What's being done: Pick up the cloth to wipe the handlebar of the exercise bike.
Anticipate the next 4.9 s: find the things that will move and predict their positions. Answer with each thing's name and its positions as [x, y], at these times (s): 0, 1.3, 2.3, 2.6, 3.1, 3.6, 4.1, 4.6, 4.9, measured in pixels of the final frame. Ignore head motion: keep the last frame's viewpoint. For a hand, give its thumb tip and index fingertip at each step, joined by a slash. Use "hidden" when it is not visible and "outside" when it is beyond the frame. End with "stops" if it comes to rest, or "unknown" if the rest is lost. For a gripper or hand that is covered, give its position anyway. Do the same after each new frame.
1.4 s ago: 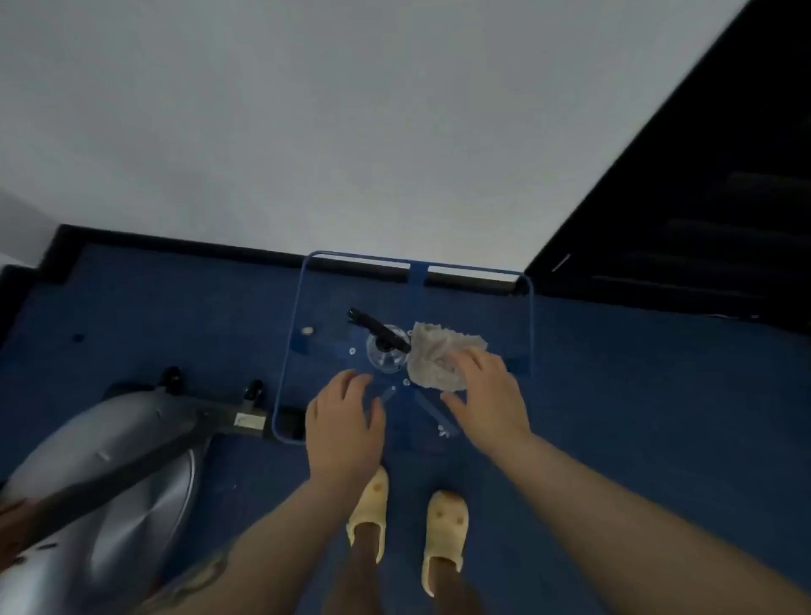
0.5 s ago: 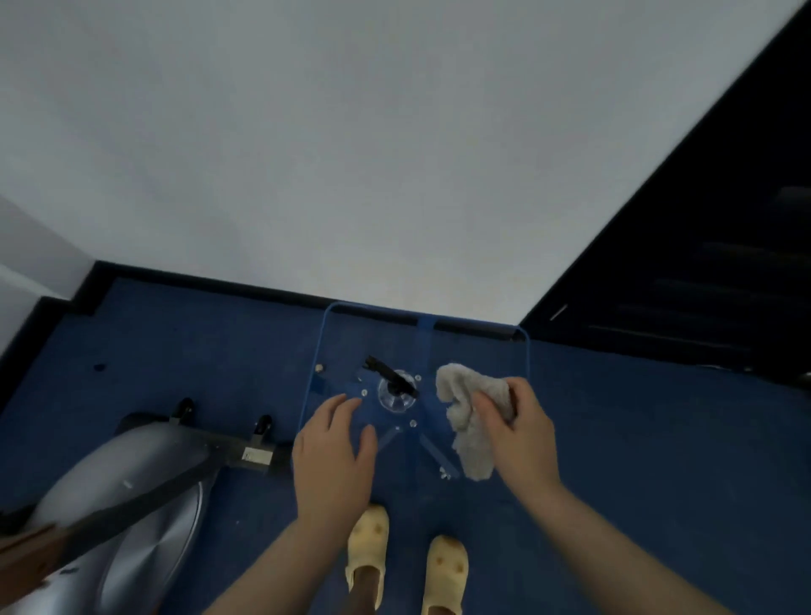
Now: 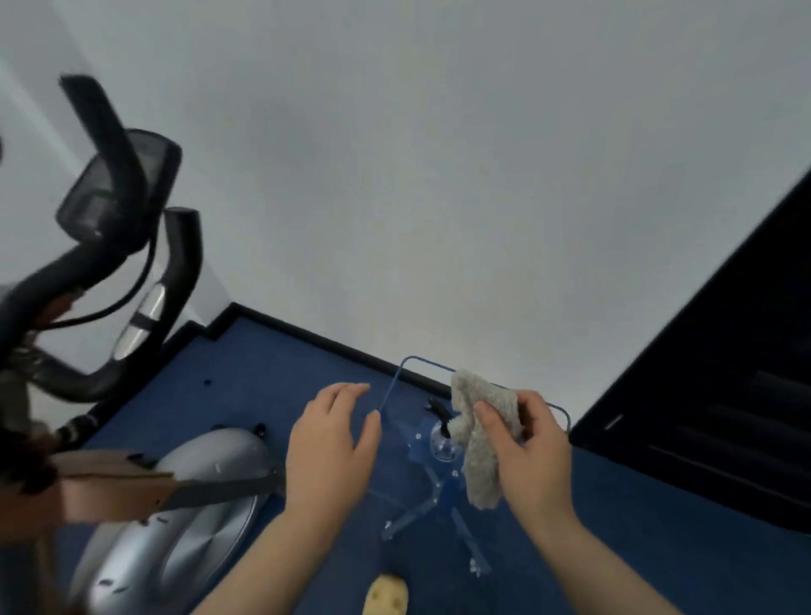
light gray cloth: [480, 434] outside outside outside outside outside outside outside outside
left hand: [373, 414]/[368, 386] outside outside outside outside outside outside outside outside
right hand: [482, 407]/[490, 414] outside outside outside outside outside outside outside outside

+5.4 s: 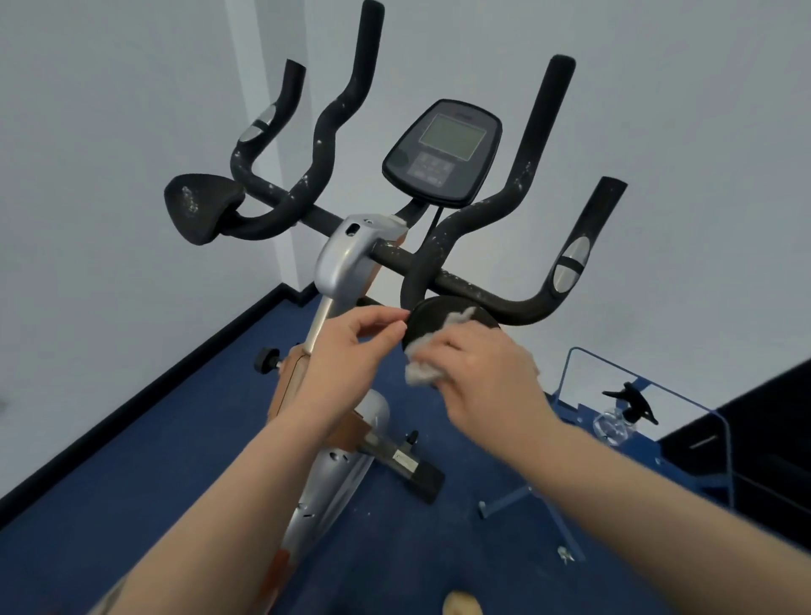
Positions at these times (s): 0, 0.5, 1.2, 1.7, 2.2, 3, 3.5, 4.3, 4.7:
light gray cloth: [427, 361] [454, 323] [491, 330] [498, 337] [514, 349] [425, 367] [548, 330] [525, 313] [506, 307]
left hand: [400, 325]/[411, 312] [413, 325]/[420, 301] [415, 320]/[424, 295] [416, 321]/[424, 295] [416, 320]/[423, 296] [404, 320]/[417, 297] [415, 317]/[418, 291] [480, 309]/[470, 294] [450, 303]/[449, 288]
right hand: [438, 375]/[413, 359] [464, 338]/[446, 324] [468, 306]/[457, 303] [467, 307]/[465, 296] [472, 332]/[472, 325] [415, 382]/[418, 364] [506, 288]/[505, 277] [474, 271]/[482, 279] [461, 268]/[469, 271]

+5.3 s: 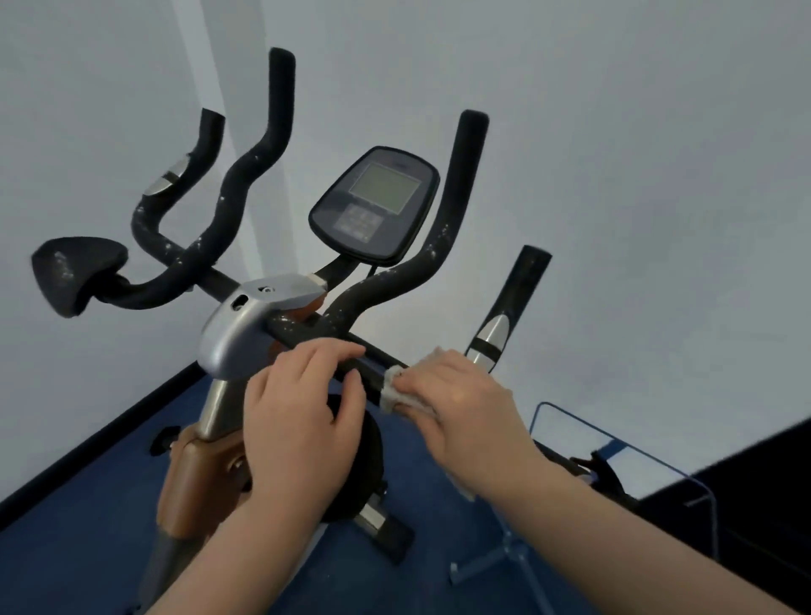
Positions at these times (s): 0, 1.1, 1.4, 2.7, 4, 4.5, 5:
light gray cloth: [403, 392] [557, 372] [512, 339] [501, 358] [382, 417] [498, 365] [439, 386]
left hand: [349, 375]/[360, 352] [475, 392]/[451, 386] [467, 409]/[443, 384] [457, 344]/[445, 367] [316, 386]/[309, 373] [317, 389]/[314, 382] [314, 395]/[301, 384]
right hand: [403, 403]/[400, 391] [537, 324]/[535, 314] [500, 338]/[496, 324] [520, 304]/[525, 317] [341, 360]/[340, 365] [473, 319]/[458, 318] [410, 328]/[390, 313]

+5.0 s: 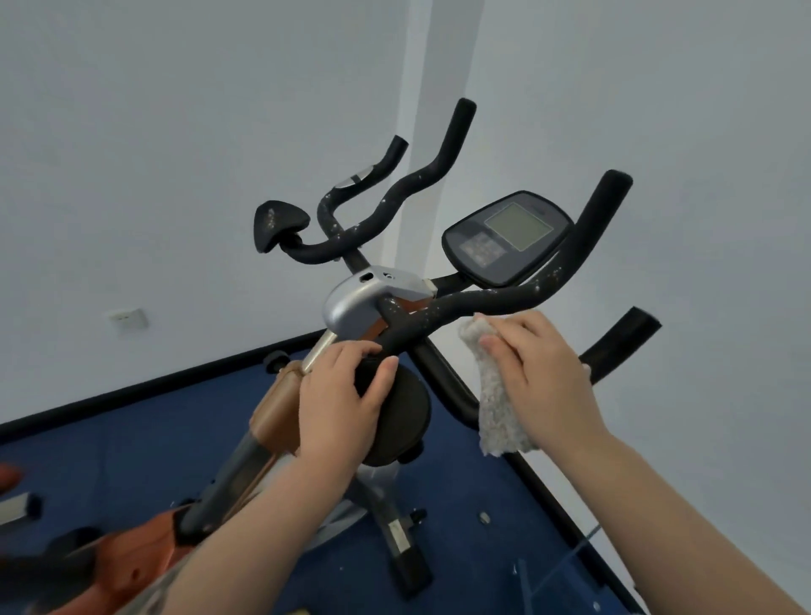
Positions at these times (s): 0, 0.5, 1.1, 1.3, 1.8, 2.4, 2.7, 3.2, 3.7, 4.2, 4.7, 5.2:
light gray cloth: [495, 396] [392, 338] [493, 319] [440, 306] [531, 331] [554, 297] [610, 268] [665, 224] [583, 238] [564, 257] [551, 256] [531, 285]
left hand: [391, 359]/[385, 349] [387, 376]/[373, 349] [400, 352]/[396, 329] [401, 353]/[397, 330] [451, 321]/[455, 293] [471, 313]/[480, 285] [478, 304]/[486, 283] [512, 291]/[521, 279] [511, 293]/[522, 280] [504, 292]/[514, 279] [432, 311]/[443, 289] [409, 322]/[420, 307]
right hand: [486, 333]/[475, 318] [401, 348]/[392, 334] [485, 298]/[480, 284] [445, 305]/[439, 293] [531, 302]/[519, 291] [552, 255]/[550, 246] [621, 212]/[617, 208] [654, 156]/[652, 156] [623, 174]/[631, 163] [587, 216]/[567, 204] [559, 274]/[557, 258] [517, 273]/[533, 263]

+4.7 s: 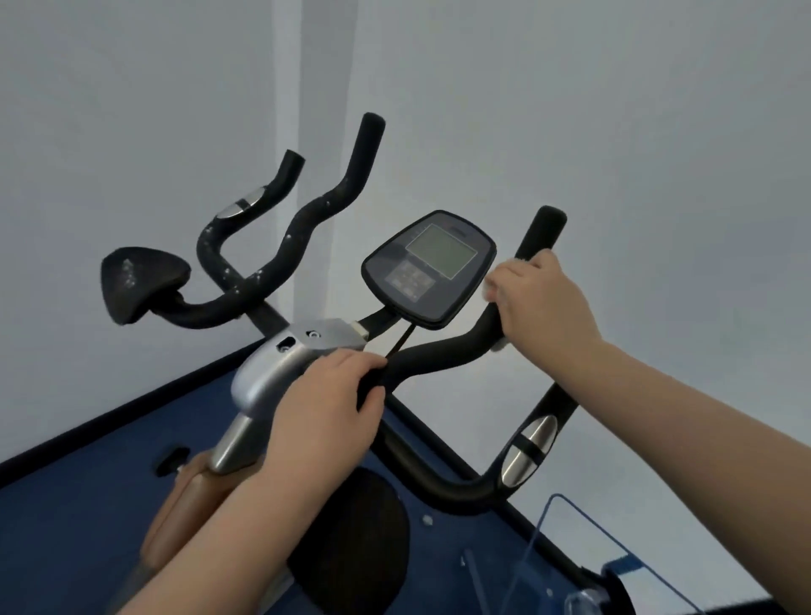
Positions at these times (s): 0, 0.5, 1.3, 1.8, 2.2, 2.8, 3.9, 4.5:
light gray cloth: [492, 294] [482, 335] [385, 370] [361, 398] [404, 414] [343, 352] [327, 376] [362, 388]
left hand: [381, 384]/[389, 353] [357, 404]/[365, 381] [306, 427]/[328, 417] [290, 446]/[323, 438] [302, 434]/[325, 432] [296, 419]/[289, 388] [273, 373]/[270, 346] [268, 377]/[264, 345]
right hand: [503, 314]/[498, 297] [468, 325]/[481, 309] [387, 370]/[388, 363] [360, 395]/[352, 389] [406, 402]/[394, 397] [334, 348]/[322, 340] [311, 385]/[319, 369] [323, 354]/[324, 351]

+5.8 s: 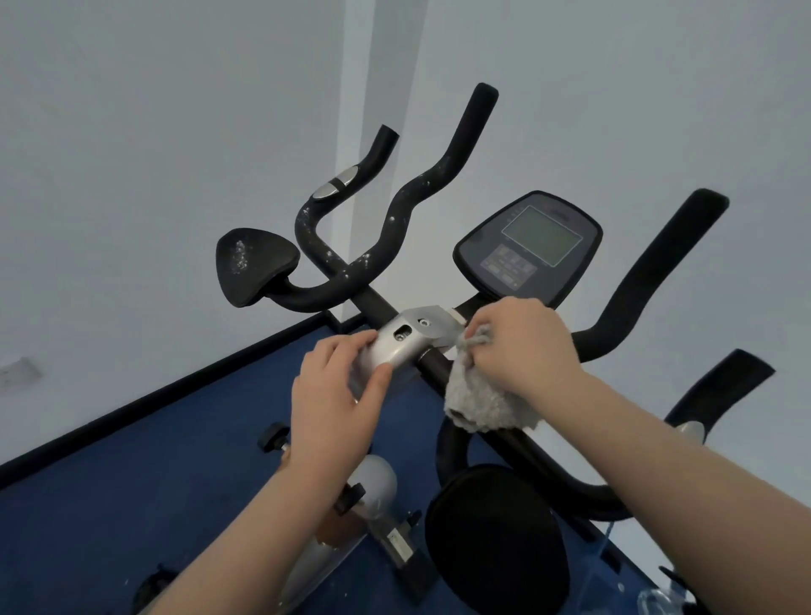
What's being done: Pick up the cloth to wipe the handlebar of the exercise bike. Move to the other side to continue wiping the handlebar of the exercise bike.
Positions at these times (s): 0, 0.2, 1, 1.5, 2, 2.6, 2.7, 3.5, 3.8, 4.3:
light gray cloth: [479, 391] [450, 418] [426, 502] outside hidden hidden hidden hidden hidden hidden
left hand: [386, 365]/[377, 334] [384, 372]/[371, 338] [330, 521]/[336, 497] unknown
right hand: [472, 344]/[463, 344] [423, 363]/[428, 356] [422, 532]/[415, 464] outside unknown

